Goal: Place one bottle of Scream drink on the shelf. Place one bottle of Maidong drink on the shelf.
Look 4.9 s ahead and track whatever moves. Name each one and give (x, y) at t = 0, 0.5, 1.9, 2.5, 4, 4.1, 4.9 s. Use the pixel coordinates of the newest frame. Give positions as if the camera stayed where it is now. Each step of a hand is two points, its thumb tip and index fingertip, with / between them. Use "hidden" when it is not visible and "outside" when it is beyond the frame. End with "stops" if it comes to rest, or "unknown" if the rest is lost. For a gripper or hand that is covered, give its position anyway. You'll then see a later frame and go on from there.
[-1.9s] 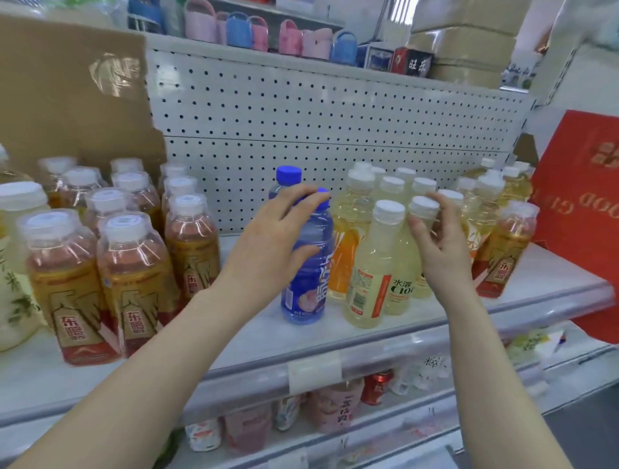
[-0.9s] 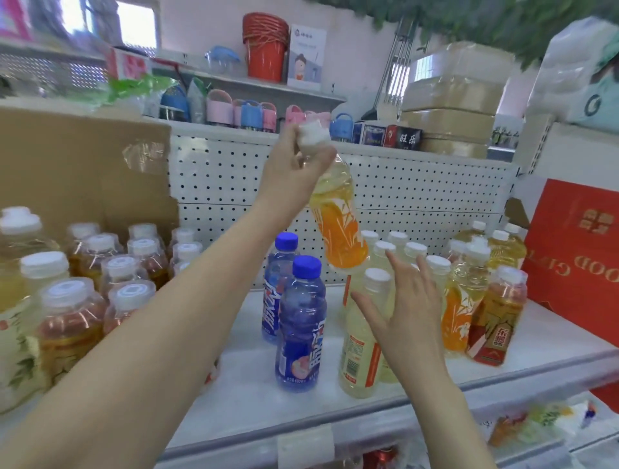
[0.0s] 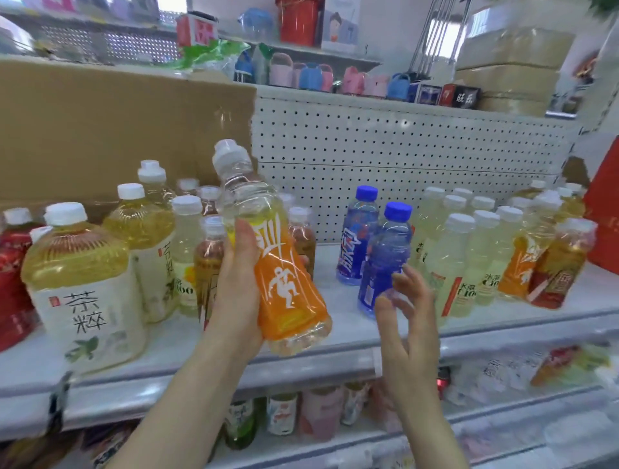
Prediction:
orange Scream drink bottle: (271, 253) (230, 335) hidden hidden outside outside outside
blue Maidong drink bottle: (386, 259) (383, 259) outside outside outside stops
left hand: (249, 215)/(273, 225) (205, 301)/(244, 304) unknown
right hand: (377, 299)/(397, 268) (354, 279)/(382, 265) outside outside outside outside outside

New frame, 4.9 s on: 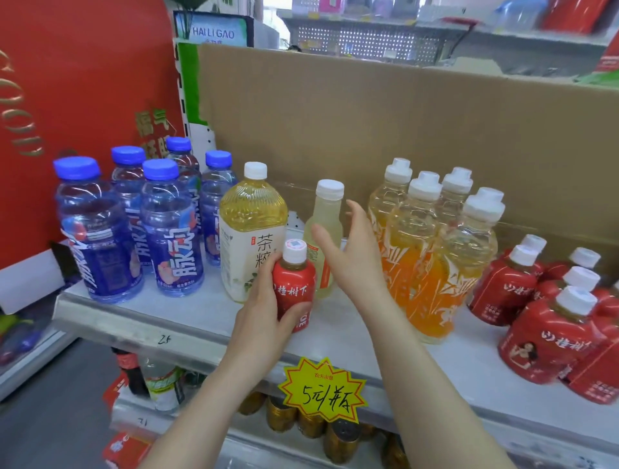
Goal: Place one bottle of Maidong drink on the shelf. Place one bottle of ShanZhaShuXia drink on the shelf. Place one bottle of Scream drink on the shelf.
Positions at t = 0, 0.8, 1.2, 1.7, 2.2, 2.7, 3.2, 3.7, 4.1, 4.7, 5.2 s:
small red ShanZhaShuXia bottle: (294, 285) (379, 335) (567, 368) (571, 355) (566, 357) stops
pale yellow C100 bottle: (324, 235) (592, 429) outside outside outside hidden hidden outside outside outside outside
left hand: (307, 301)/(278, 248) (403, 360)/(370, 289) outside/(565, 324) (618, 388)/(564, 318) outside outside outside outside outside outside outside
right hand: (312, 227)/(339, 202) (590, 379)/outside outside outside outside unknown

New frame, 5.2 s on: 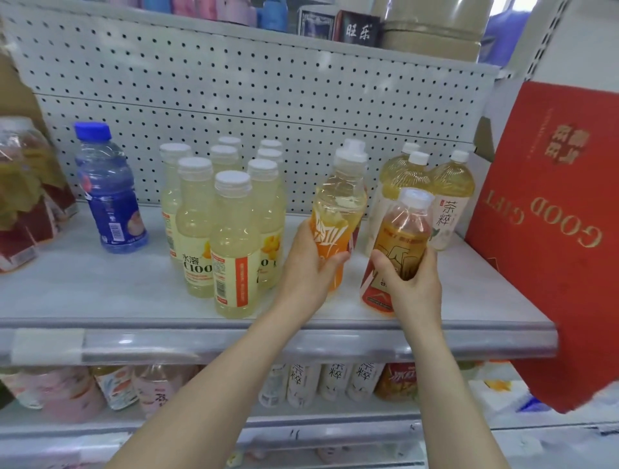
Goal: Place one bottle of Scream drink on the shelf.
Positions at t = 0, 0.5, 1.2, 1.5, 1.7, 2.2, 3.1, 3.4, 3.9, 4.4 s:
orange Scream drink bottle: (337, 215) (229, 262) outside outside outside outside outside outside outside outside
gold and red Dongpeng bottle: (399, 251) (345, 285) outside outside outside outside hidden hidden hidden hidden
left hand: (349, 250)/(326, 217) (220, 296)/(214, 250) outside outside outside outside outside outside outside outside
right hand: (375, 252)/(402, 236) (314, 288)/(337, 269) outside outside outside outside outside outside outside outside

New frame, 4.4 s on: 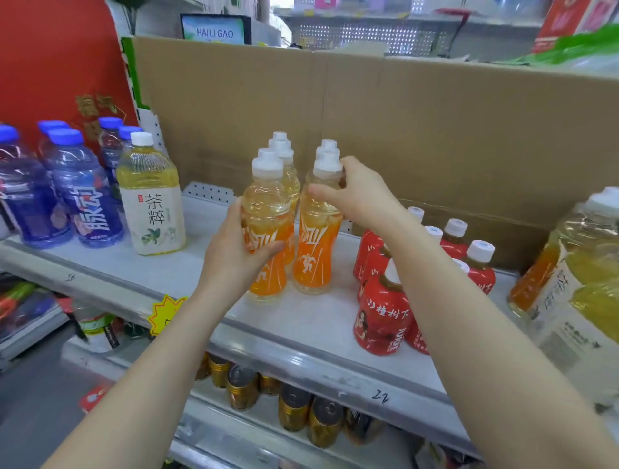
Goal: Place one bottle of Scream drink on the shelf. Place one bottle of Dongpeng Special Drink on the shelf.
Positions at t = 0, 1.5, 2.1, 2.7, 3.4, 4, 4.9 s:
left hand: (283, 240)/(255, 197) outside outside outside outside outside unknown
right hand: (307, 185)/(330, 166) outside outside outside outside outside unknown

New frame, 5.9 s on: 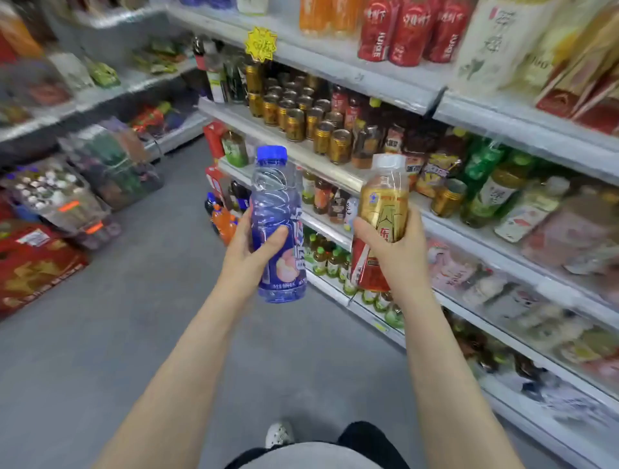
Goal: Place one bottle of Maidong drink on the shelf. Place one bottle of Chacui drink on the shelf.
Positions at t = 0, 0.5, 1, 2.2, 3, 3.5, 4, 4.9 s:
gold and red Dongpeng bottle: (379, 224) (293, 119) (296, 33) outside outside outside (314, 7) outside
blue Maidong drink bottle: (278, 224) (226, 124) (231, 43) outside outside outside hidden hidden
large Chacui tea bottle: hidden outside outside outside outside outside outside (535, 93)
left hand: (289, 231)/(272, 206) (228, 111)/(216, 105) (227, 33)/(228, 28) outside outside outside outside (565, 63)/(571, 19)
right hand: (354, 220)/(384, 201) (270, 110)/(295, 98) (276, 26)/(304, 16) outside outside outside (305, 0)/(342, 2) outside

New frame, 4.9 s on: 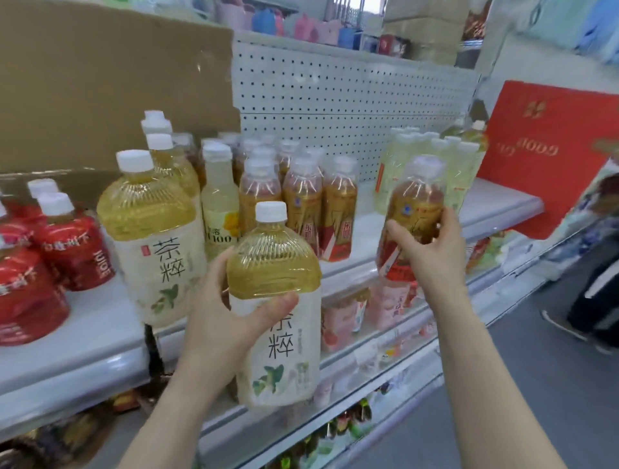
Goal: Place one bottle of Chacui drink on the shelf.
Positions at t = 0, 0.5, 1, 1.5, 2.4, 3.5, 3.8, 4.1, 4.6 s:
gold and red Dongpeng bottle: (412, 219) (360, 189) (356, 193) stops
large Chacui tea bottle: (275, 308) (294, 271) (275, 290) (181, 349) (173, 349) (467, 298) (491, 271) (467, 226) (456, 213)
pale yellow C100 bottle: (221, 201) (221, 201) (221, 201) (220, 214) (222, 234) (534, 287) (551, 228) (508, 177) (457, 169)
left hand: (303, 305)/(258, 252) (325, 250)/(267, 219) (308, 263)/(246, 246) (217, 320)/(129, 290) (184, 325)/(128, 298) (518, 278)/(452, 256) (530, 250)/(483, 235) (499, 209)/(460, 197) (494, 193)/(447, 185)
right hand: (389, 221)/(417, 203) (347, 199)/(351, 184) (360, 140)/(367, 105) (208, 176)/(213, 135) (202, 206)/(214, 182) (530, 250)/(538, 239) (553, 199)/(551, 190) (515, 149)/(509, 140) (461, 143)/(452, 140)

